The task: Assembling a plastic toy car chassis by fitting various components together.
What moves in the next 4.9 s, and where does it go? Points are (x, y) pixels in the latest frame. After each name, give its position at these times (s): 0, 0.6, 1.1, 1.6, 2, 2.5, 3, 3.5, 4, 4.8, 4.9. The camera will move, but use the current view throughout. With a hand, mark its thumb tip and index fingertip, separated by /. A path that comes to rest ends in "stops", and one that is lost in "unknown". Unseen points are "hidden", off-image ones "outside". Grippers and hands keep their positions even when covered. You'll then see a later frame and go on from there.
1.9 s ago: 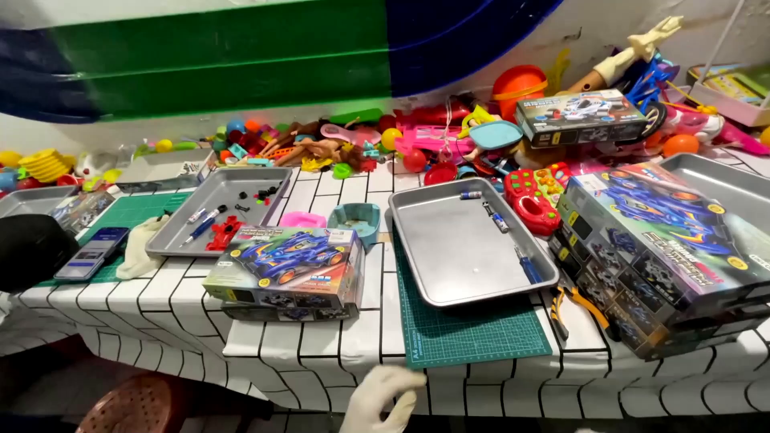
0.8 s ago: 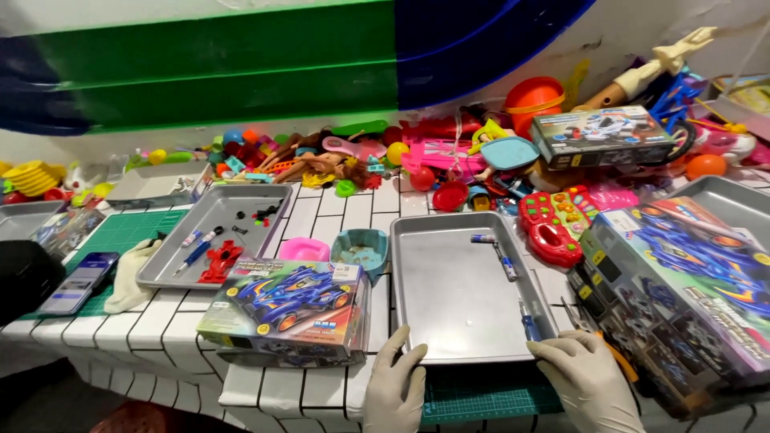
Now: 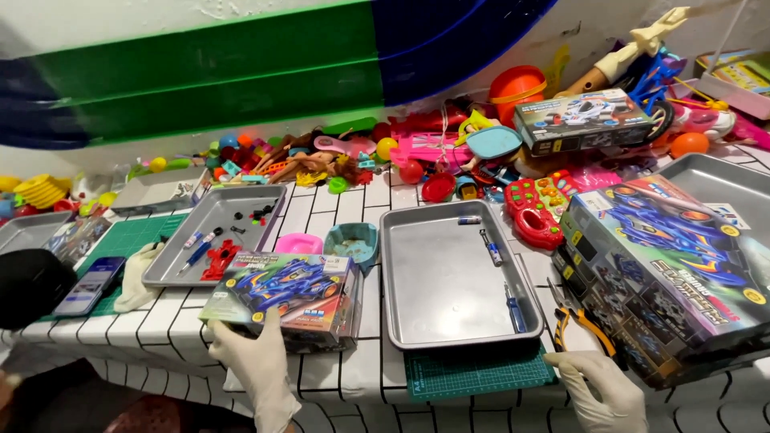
box lid with blue race car picture: (282, 292) (306, 298) (382, 269) (442, 257) (452, 258) (412, 188) (410, 201) (429, 257) hidden hidden hidden
gray cardboard box base with parts: hidden hidden hidden hidden (465, 308) (457, 276) (493, 273) (461, 285) (445, 275) (448, 276) (455, 284)
black toy car chassis: hidden hidden hidden hidden hidden (434, 255) (434, 255) (434, 255) (434, 255) (405, 227) (402, 236)
left hand: (270, 306)/(214, 320) (296, 339)/(259, 323) (369, 317)/(327, 285) (427, 286)/(394, 261) (430, 323)/(427, 262) (396, 217)/(381, 194) (361, 175)/(368, 195) (402, 219)/(384, 213) (435, 318)/(409, 262) (432, 253)/(431, 236) (437, 218)/(438, 207)
right hand: (564, 365)/(551, 356) (525, 358)/(508, 354) (434, 295)/(429, 277) (503, 280)/(499, 263) (492, 317)/(503, 265) (511, 291)/(508, 267) (573, 283)/(556, 261) (525, 290)/(512, 271) (484, 310)/(489, 304) (480, 282)/(478, 263) (461, 284)/(458, 261)

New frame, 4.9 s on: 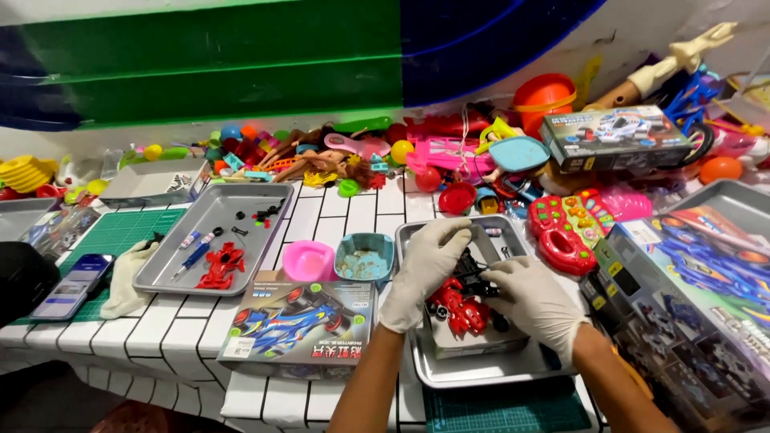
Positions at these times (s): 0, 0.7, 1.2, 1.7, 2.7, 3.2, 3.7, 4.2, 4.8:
black toy car chassis: (468, 272) (402, 203) (410, 189) (424, 187) (414, 194) (417, 200) (412, 191) (416, 194) (429, 189)
red toy car body shell: (460, 308) (460, 308) (460, 308) (453, 307) (475, 266) (473, 234) stops
left hand: (471, 235)/(472, 222) (428, 216)/(427, 210) (405, 217)/(392, 205) (405, 220)/(385, 214) (397, 228)/(393, 218) (398, 231)/(392, 223) (399, 220)/(379, 216) (400, 221)/(380, 219) (419, 220)/(399, 208)
right hand: (486, 303)/(484, 278) (446, 275)/(436, 246) (477, 265)/(479, 265) (451, 303)/(474, 296) (468, 269)/(459, 247) (466, 262)/(462, 257) (450, 300)/(456, 305) (451, 301)/(447, 298) (471, 263)/(468, 257)

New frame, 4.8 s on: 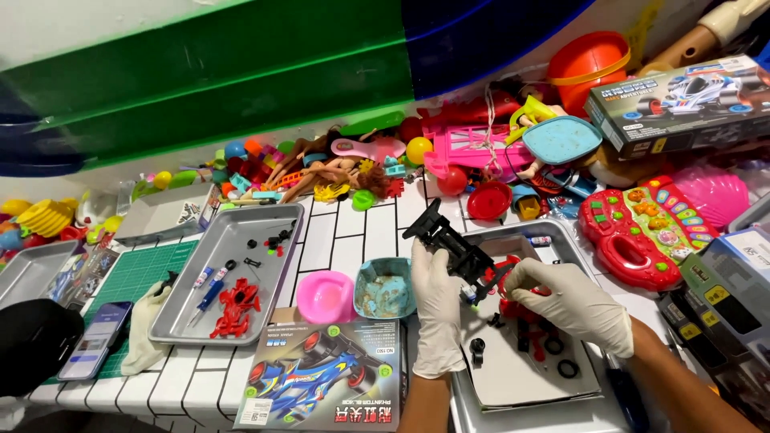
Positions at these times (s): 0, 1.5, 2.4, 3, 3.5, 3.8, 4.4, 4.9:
black toy car chassis: (455, 249) (477, 244) (521, 253) (514, 274) (527, 286) (530, 287) (528, 290) (526, 292)
left hand: (446, 248)/(420, 230) (478, 255)/(446, 231) (512, 265)/(517, 241) (524, 276)/(519, 245) (533, 290)/(539, 270) (536, 290)/(542, 269) (533, 282)/(535, 266) (526, 276)/(531, 265)
right hand: (515, 296)/(509, 287) (528, 268)/(521, 263) (570, 242)/(560, 237) (547, 248)/(539, 244) (543, 257)/(533, 250) (536, 262)/(527, 248) (534, 265)/(527, 260) (542, 265)/(527, 262)

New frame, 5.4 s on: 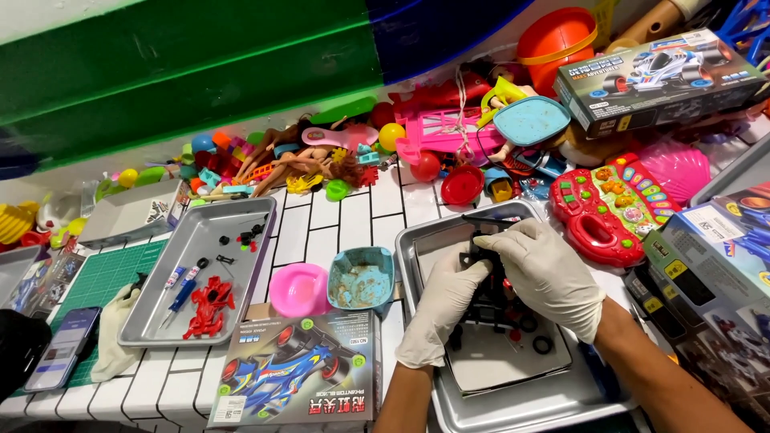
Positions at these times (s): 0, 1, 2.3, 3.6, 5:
black toy car chassis: (488, 273) (406, 240) (406, 238) (423, 240) (468, 250)
red toy car body shell: (509, 286) (478, 247) (489, 266) stops
left hand: (496, 261)/(498, 251) (409, 238)/(401, 224) (404, 241)/(395, 229) (419, 239)/(396, 225) (483, 249)/(468, 226)
right hand: (506, 255)/(479, 240) (505, 259)/(487, 249) (495, 297)/(487, 296) (524, 311)/(530, 319) (487, 239)/(476, 235)

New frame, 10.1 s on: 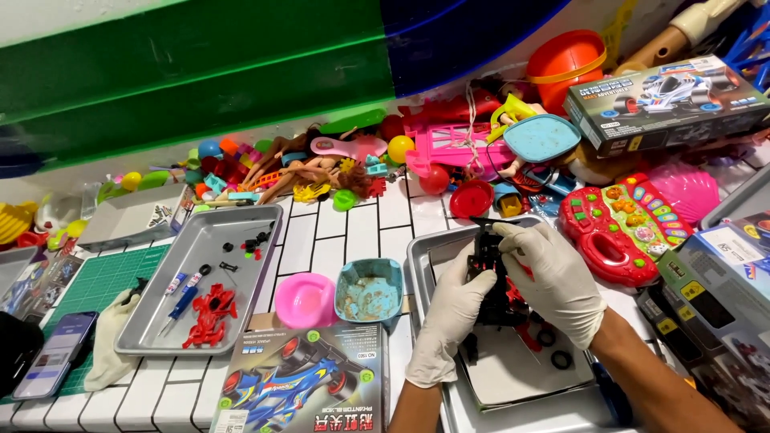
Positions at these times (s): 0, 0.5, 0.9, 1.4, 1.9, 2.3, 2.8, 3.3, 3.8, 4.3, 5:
black toy car chassis: (492, 273) (490, 272) (491, 271) (491, 273) (491, 272) (490, 273) (482, 270) (440, 256) (438, 256) (421, 251) (435, 252)
red toy car body shell: (514, 290) (514, 290) (514, 290) (514, 290) (514, 290) (514, 290) (514, 290) (487, 269) (491, 265) (493, 279) (498, 285)
left hand: (496, 272)/(491, 232) (493, 265)/(491, 232) (499, 270)/(492, 230) (493, 273)/(494, 228) (498, 268)/(488, 229) (502, 270)/(491, 228) (484, 268)/(473, 229) (431, 252)/(418, 235) (432, 255)/(418, 228) (416, 261)/(399, 246) (419, 245)/(397, 234)
right hand: (503, 253)/(498, 245) (503, 256)/(492, 237) (497, 262)/(491, 235) (505, 263)/(495, 226) (494, 263)/(489, 232) (497, 261)/(487, 231) (507, 255)/(501, 222) (495, 295)/(499, 267) (499, 301)/(506, 269) (495, 273)/(500, 265) (495, 257)/(484, 257)

